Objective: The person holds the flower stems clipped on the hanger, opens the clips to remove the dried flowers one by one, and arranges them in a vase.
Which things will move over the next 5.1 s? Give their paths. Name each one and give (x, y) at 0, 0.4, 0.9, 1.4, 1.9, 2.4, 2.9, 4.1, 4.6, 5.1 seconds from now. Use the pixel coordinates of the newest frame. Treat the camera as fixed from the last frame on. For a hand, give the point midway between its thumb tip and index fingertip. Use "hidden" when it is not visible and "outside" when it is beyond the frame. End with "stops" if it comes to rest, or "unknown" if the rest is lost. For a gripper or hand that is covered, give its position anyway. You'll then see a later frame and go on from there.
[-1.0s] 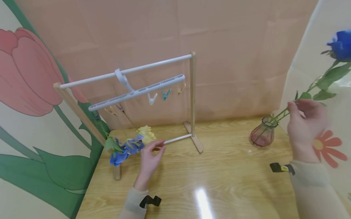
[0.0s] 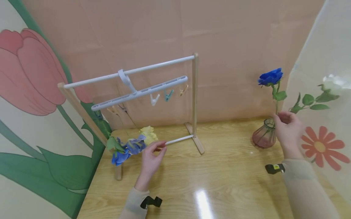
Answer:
blue rose with leafy stem: (274, 92) (259, 96) stops
yellow flower: (148, 134) (148, 134) (148, 134) (148, 134) (148, 134) (149, 137) (148, 139) (141, 147) (135, 152) (133, 152)
left hand: (173, 145) (174, 146) (173, 145) (167, 140) (138, 121) (139, 116) (138, 117) (135, 124) (133, 126) (132, 127)
right hand: (284, 113) (286, 115) (283, 117) (277, 118) (266, 120) (260, 122) (256, 124) (233, 123) (186, 121) (145, 117)

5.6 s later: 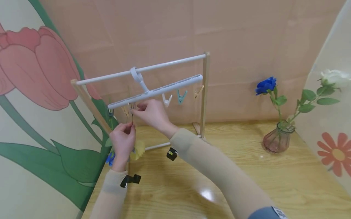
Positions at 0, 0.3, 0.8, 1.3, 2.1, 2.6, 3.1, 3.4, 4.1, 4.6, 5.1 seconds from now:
yellow flower: (138, 150) (137, 149) (137, 150) (138, 151) (147, 159) (150, 170) (148, 152) (154, 147) (167, 142) (169, 145) (169, 146)
purple clothespin: (132, 108) (132, 108) (132, 107) (133, 107) (133, 108) (140, 106) stops
left hand: (139, 124) (139, 125) (140, 125) (140, 125) (149, 131) (167, 141) (182, 142) (187, 144) (198, 151) (201, 153) (202, 153)
right hand: (139, 111) (138, 114) (138, 112) (138, 111) (137, 111) (157, 122) (189, 127) (204, 130) (210, 152) (207, 157) (208, 157)

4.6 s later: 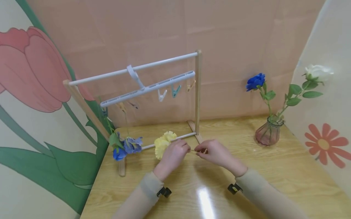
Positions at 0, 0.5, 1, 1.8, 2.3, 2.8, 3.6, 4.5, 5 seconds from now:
yellow flower: (165, 143) (165, 144) (176, 135) (199, 125) (222, 108) (259, 107) (316, 74) (304, 75) (296, 82)
left hand: (196, 150) (197, 150) (196, 144) (179, 137) (174, 136) stops
right hand: (202, 153) (203, 153) (211, 148) (230, 141) (240, 134) (257, 127) (302, 107) (296, 106) (291, 112)

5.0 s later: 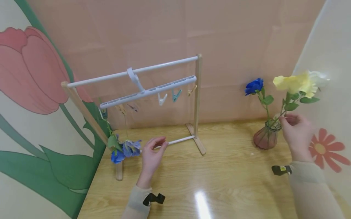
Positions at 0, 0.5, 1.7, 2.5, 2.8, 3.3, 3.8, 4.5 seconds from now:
yellow flower: (295, 87) (294, 103) stops
blue-purple iris flower: (132, 148) (132, 148) (132, 148) (131, 149) (133, 151) (132, 153) (130, 158) (136, 160)
pale orange clothespin: (122, 110) (122, 110) (122, 110) (122, 110) (122, 110) (122, 110) (122, 110) (118, 117)
left hand: (173, 140) (175, 142) (139, 131) (132, 123) (133, 125) (131, 128) (128, 131) (135, 136)
right hand: (289, 116) (290, 120) (266, 130) (253, 138) (250, 137) (213, 126) (152, 126) (130, 121)

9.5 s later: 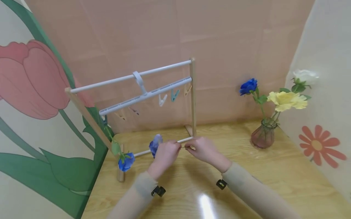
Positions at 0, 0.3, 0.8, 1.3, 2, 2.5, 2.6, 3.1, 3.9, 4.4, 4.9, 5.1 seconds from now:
blue-purple iris flower: (156, 145) (160, 144) (163, 143) (177, 145) (206, 123) (251, 109) (258, 108) (283, 96) (280, 98) (260, 114) stops
left hand: (185, 148) (186, 148) (187, 148) (191, 144) (178, 141) (161, 145) (158, 146) (153, 151) (156, 157) (158, 158) (158, 157) (156, 156)
right hand: (192, 149) (196, 149) (195, 150) (202, 149) (228, 138) (254, 127) (259, 126) (281, 109) (282, 106) (281, 114) (286, 109) (286, 108)

